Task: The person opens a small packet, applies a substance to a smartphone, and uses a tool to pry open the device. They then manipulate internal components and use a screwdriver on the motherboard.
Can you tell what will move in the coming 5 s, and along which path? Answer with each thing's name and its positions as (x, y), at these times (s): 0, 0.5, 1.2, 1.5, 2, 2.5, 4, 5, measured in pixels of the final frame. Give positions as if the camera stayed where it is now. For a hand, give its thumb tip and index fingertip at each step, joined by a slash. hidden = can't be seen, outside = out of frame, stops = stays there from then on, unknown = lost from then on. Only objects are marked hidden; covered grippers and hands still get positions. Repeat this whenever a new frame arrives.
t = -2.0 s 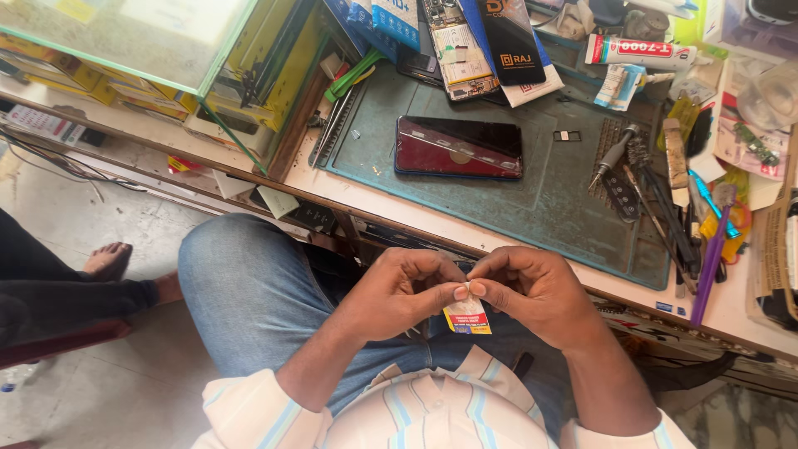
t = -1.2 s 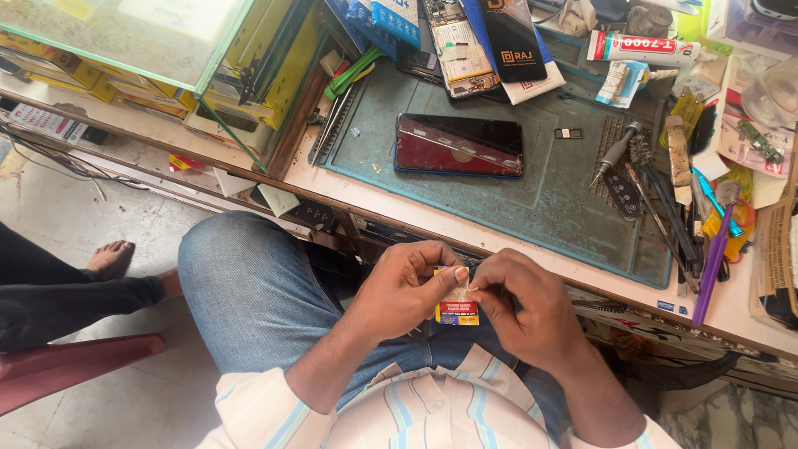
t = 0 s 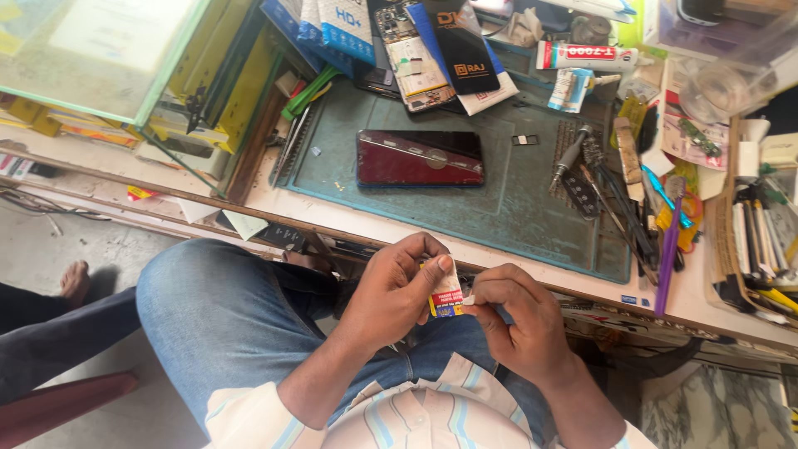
small red, yellow and white packet: (445, 292) (459, 277) (480, 267) (485, 271) (480, 276) (479, 277) (463, 261) (490, 264)
grey precision screwdriver: (570, 155) (570, 155) (570, 155) (570, 155) (570, 155) (570, 155) (570, 155) (573, 236)
left hand: (452, 258)/(451, 270) (457, 242)/(458, 255) (456, 257)/(463, 252) (460, 274)/(463, 262) (456, 276)/(457, 268) (471, 288)/(482, 269) (454, 262)/(464, 251) (481, 258)/(493, 251)
right hand: (463, 303)/(476, 295) (480, 297)/(492, 289) (489, 288)/(489, 273) (503, 282)/(503, 270) (494, 284)/(499, 275) (493, 287)/(498, 275) (614, 205)/(623, 195) (551, 244)/(539, 236)

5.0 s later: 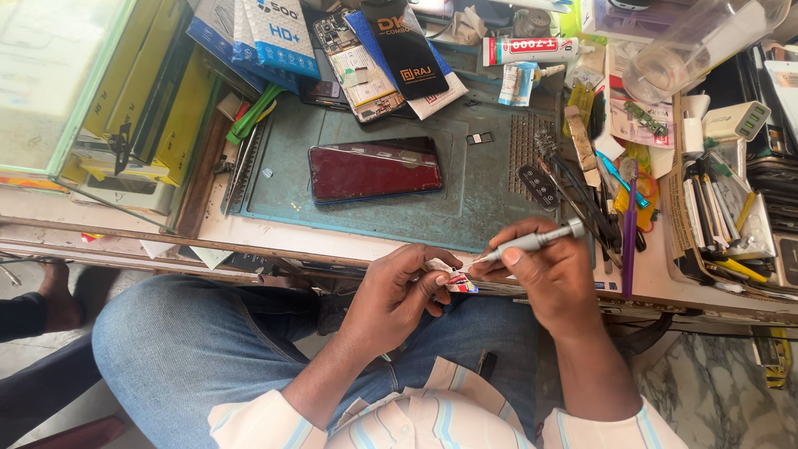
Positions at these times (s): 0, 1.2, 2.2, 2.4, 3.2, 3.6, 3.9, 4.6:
small red, yellow and white packet: (454, 277) (453, 298) (437, 293) (434, 290) (438, 272) (449, 268) (459, 272) (449, 283)
grey precision screwdriver: (530, 242) (508, 265) (498, 281) (498, 281) (537, 182) (525, 184) stops
left hand: (444, 272)/(456, 264) (459, 293)/(448, 300) (435, 271)/(437, 281) (430, 265)/(435, 275) (419, 258)/(441, 256) (424, 267)/(440, 254) (425, 273)/(431, 266) (423, 279)/(423, 270)
right hand: (511, 251)/(499, 244) (483, 281)/(475, 267) (476, 294)/(464, 288) (479, 292)/(465, 284) (515, 205)/(543, 210) (466, 279)/(465, 264) (485, 280)/(479, 267) (462, 300)/(478, 282)

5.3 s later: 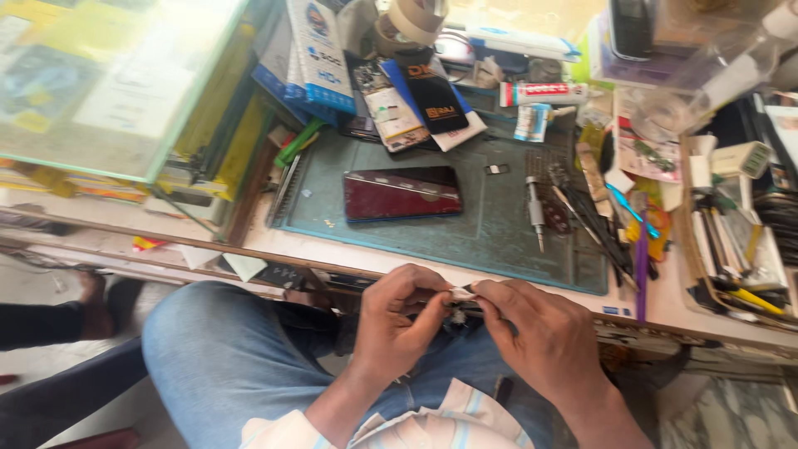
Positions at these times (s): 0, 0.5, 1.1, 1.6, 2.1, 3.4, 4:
small red, yellow and white packet: (463, 294) (473, 299) (479, 295) (473, 296) (476, 294) (469, 297) (489, 301)
left hand: (445, 297)/(446, 290) (452, 299)/(451, 292) (456, 301)/(460, 292) (454, 291)/(458, 285) (458, 292)/(463, 288) (455, 293)/(462, 285) (449, 295)/(453, 288)
right hand: (491, 309)/(490, 289) (490, 313)/(497, 299) (494, 309)/(500, 293) (494, 314)/(498, 299) (496, 309)/(501, 290) (495, 323)/(483, 295) (499, 315)/(506, 283)

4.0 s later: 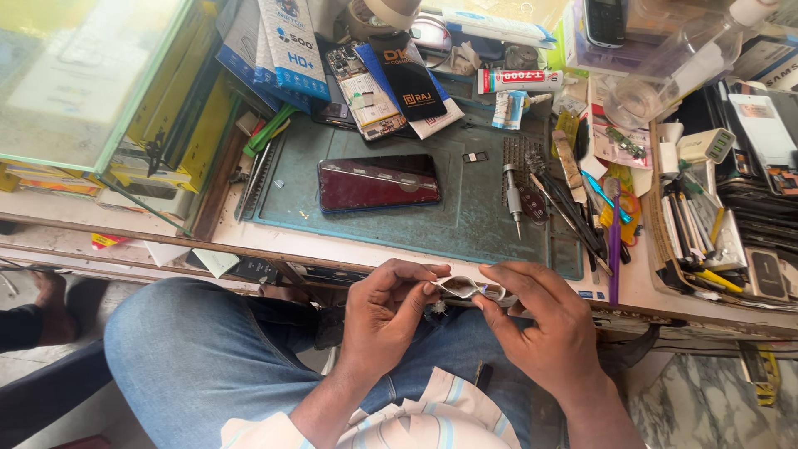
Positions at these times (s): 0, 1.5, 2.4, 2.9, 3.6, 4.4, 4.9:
small red, yellow and white packet: (470, 288) hidden (584, 200) (676, 307) (539, 273) (494, 286) (491, 348)
left hand: (429, 285)/(433, 278) (608, 225)/(663, 193) (497, 218)/(500, 147) (492, 265)/(501, 218) (543, 303)/(538, 260) (493, 282)/(505, 265) (460, 351)/(486, 328)
right hand: (480, 302)/(487, 270) (776, 233)/outside (628, 227)/(651, 204) (786, 350)/outside (544, 278)/(562, 264) (501, 287)/(512, 275) (525, 268)/(524, 245)

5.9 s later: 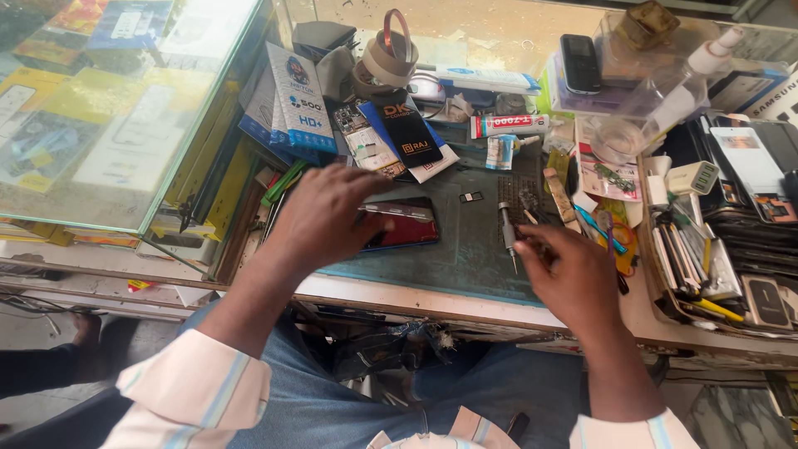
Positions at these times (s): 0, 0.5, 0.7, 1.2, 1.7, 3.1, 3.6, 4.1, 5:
grey precision screwdriver: (507, 233) (507, 233) (507, 233) (507, 233) (488, 212) hidden (549, 203) (541, 210) (541, 210)
blue smartphone with dark screen: (389, 224) (374, 213) (383, 211) (393, 219) (384, 221) (386, 221) (381, 221) (378, 231) (366, 212)
flat metal pry tool: (528, 228) (528, 228) (528, 228) (519, 217) hidden (522, 233) (522, 233) (526, 233) (467, 259)
left hand: (391, 227)/(386, 172) (383, 256)/(380, 190) (381, 259)/(380, 193) (385, 266)/(391, 204) (382, 266)/(386, 211) (384, 266)/(390, 209) (381, 267)/(386, 211) (383, 268)/(383, 221) (364, 231)/(347, 205)
right hand: (517, 246)/(523, 228) (506, 236)/(518, 220) (555, 220)/(563, 211) (540, 244)/(543, 231) (488, 237)/(505, 220) (570, 203)/(577, 200) (561, 203)/(568, 199) (524, 240)/(538, 236) (434, 241)/(456, 249)

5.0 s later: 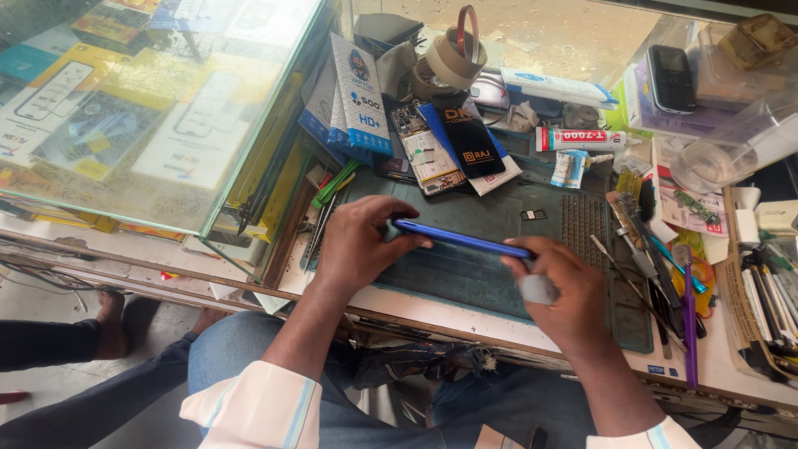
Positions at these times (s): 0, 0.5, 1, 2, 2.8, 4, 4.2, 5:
blue smartphone with dark screen: (461, 241) (499, 245) (479, 294) (463, 267) (455, 267) stops
flat metal pry tool: (537, 289) (575, 330) (573, 310) (583, 280) (560, 278) (541, 282) (540, 281) (512, 275)
left hand: (429, 248)/(412, 218) (446, 214)/(431, 190) (487, 272)/(512, 272) (432, 237)/(432, 239) (448, 264)/(423, 245) (449, 265)/(424, 245) stops
right hand: (503, 267)/(527, 278) (536, 281)/(572, 312) (516, 310)/(564, 308) (628, 284)/(571, 290) (542, 287)/(546, 269) (522, 288)/(519, 273) (520, 285)/(516, 272) (493, 275)/(491, 260)

